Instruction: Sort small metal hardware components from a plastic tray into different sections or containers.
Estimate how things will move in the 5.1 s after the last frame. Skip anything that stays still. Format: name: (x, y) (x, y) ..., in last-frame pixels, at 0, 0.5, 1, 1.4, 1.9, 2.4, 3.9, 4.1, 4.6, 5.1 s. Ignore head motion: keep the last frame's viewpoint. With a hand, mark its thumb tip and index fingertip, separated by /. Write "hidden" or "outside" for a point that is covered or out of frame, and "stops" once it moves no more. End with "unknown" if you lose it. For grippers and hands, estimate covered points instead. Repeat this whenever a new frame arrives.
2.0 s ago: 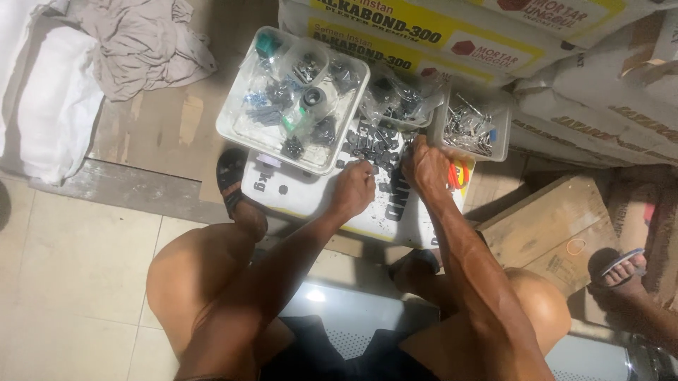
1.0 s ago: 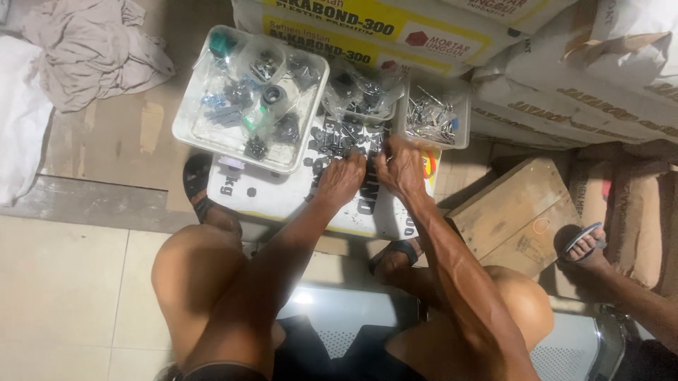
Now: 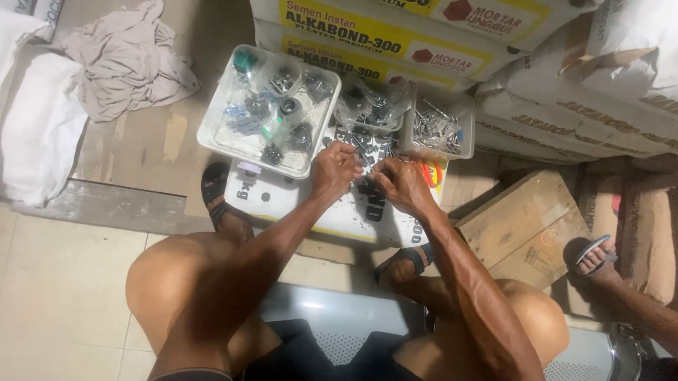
small metal screw: (370, 175) (368, 176) (356, 161) hidden hidden hidden hidden hidden hidden hidden
left hand: (351, 158)/(354, 151) (361, 161)/(363, 156) (356, 180)/(354, 157) (343, 187)/(342, 188) (355, 182)/(359, 177) (361, 172)/(364, 167) (370, 162)/(375, 161) (364, 160)/(374, 158) (359, 196)/(359, 196) (359, 186)/(359, 189)
right hand: (373, 178)/(373, 178) (376, 175)/(376, 183) (358, 168)/(363, 165) (379, 158)/(377, 147) (375, 168)/(375, 161) (386, 168)/(384, 163) (372, 169)/(374, 159) (375, 165)/(377, 160) (401, 170)/(403, 160) (393, 173)/(392, 172)

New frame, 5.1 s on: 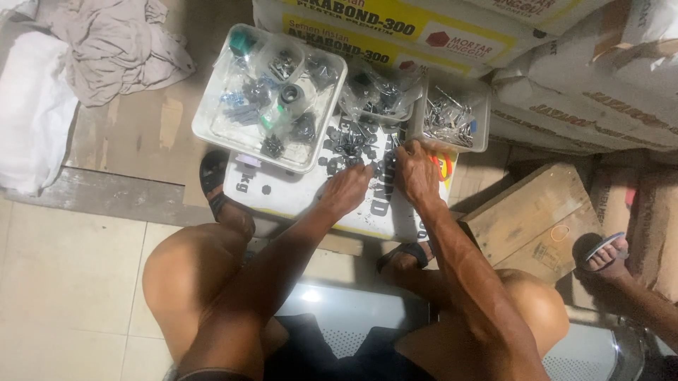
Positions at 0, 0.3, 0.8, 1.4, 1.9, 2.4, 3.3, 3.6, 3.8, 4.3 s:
small metal screw: hidden hidden hidden (403, 172) (382, 166) (381, 166) hidden hidden hidden hidden
left hand: (365, 176)/(365, 179) (365, 173)/(367, 174) (364, 169)/(368, 164) (385, 156)/(387, 149) (366, 152)/(368, 145) (367, 151)/(370, 146) (361, 183)/(364, 179) (363, 178)/(371, 174) (366, 171)/(370, 171) (368, 163)/(375, 161)
right hand: (401, 162)/(400, 161) (392, 173)/(393, 158) (388, 165)/(388, 159) (408, 190)/(408, 165) (390, 175)/(384, 160) (390, 171)/(386, 160) (401, 163)/(403, 152) (399, 168)/(398, 168) (402, 170)/(397, 171) (394, 167)/(394, 163)

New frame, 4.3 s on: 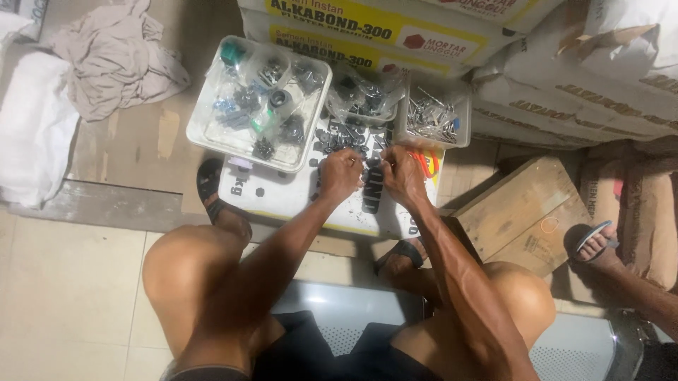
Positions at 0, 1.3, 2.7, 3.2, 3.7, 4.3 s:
small metal screw: (381, 161) (363, 154) hidden hidden hidden hidden
small metal screw: hidden hidden hidden (381, 153) (365, 158) (364, 160)
left hand: (356, 163)/(363, 162) (354, 157)/(358, 153) (359, 182)/(366, 178) (360, 169)/(359, 173) (350, 159)/(350, 154) (352, 156)/(353, 150)
right hand: (381, 166)/(381, 162) (361, 173)/(360, 150) (388, 170)/(381, 161) (381, 164)/(378, 149) (369, 161)/(364, 154) (370, 162)/(366, 159)

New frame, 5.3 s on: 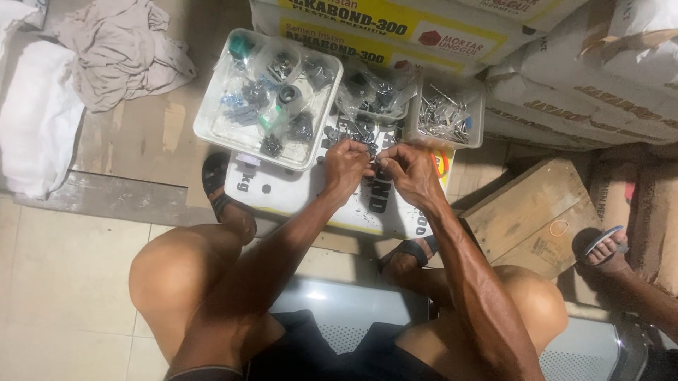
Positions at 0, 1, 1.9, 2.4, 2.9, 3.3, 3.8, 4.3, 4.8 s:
small metal screw: hidden hidden hidden (393, 155) (371, 166) (373, 168) (371, 159) hidden hidden
left hand: (366, 155)/(365, 148) (367, 166)/(375, 160) (361, 178)/(363, 176) (369, 168)/(370, 170) (366, 157)/(365, 156) (367, 168)/(373, 167) (359, 165)/(366, 159) (351, 171)/(353, 161) (350, 163)/(354, 162)
right hand: (383, 159)/(378, 157) (379, 157)/(381, 155) (397, 168)/(395, 163) (394, 170)/(389, 156) (382, 171)/(372, 162) (380, 171)/(376, 167) (376, 159)/(380, 160) (405, 160)/(402, 157) (399, 166)/(396, 161)

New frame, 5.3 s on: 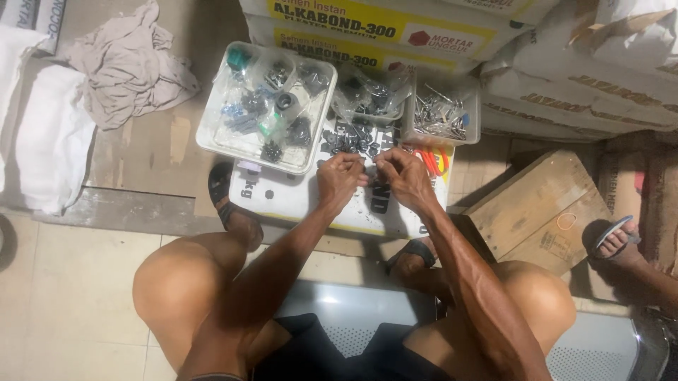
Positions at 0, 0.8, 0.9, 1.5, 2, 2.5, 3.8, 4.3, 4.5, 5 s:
left hand: (360, 163)/(361, 158) (357, 163)/(358, 159) (357, 161)/(358, 158) (368, 161)/(374, 158) (343, 174)/(344, 174) (360, 172)/(359, 174) (356, 167)/(359, 163) stops
right hand: (381, 164)/(376, 166) (376, 169)/(371, 165) (374, 168)/(370, 164) (372, 161)/(370, 152) (384, 156)/(379, 149) (386, 175)/(383, 169) (378, 170)/(377, 168) (374, 176)/(374, 177) stops

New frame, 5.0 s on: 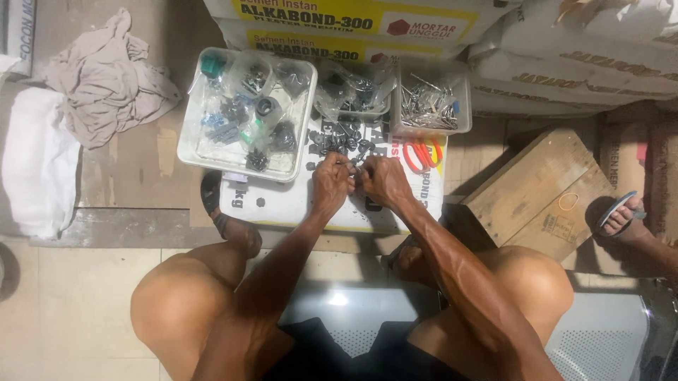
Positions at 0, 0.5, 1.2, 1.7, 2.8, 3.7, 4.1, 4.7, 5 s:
small metal screw: hidden hidden hidden hidden hidden (364, 162) (356, 160) (370, 148) (375, 150)
left hand: (346, 165)/(350, 163) (348, 167)/(355, 169) (350, 164)/(355, 164) (351, 168)/(352, 161) (352, 156)/(348, 157) (332, 176)/(337, 172) (351, 162)/(349, 158) (363, 158)/(363, 159) (375, 154)/(375, 153)
right hand: (364, 176)/(365, 178) (364, 173)/(363, 176) (366, 167)/(363, 169) (365, 171)/(362, 173) (362, 175)/(357, 150) (365, 170)/(368, 165) (360, 165)/(361, 167) (380, 157)/(371, 148) (376, 155)/(377, 140)

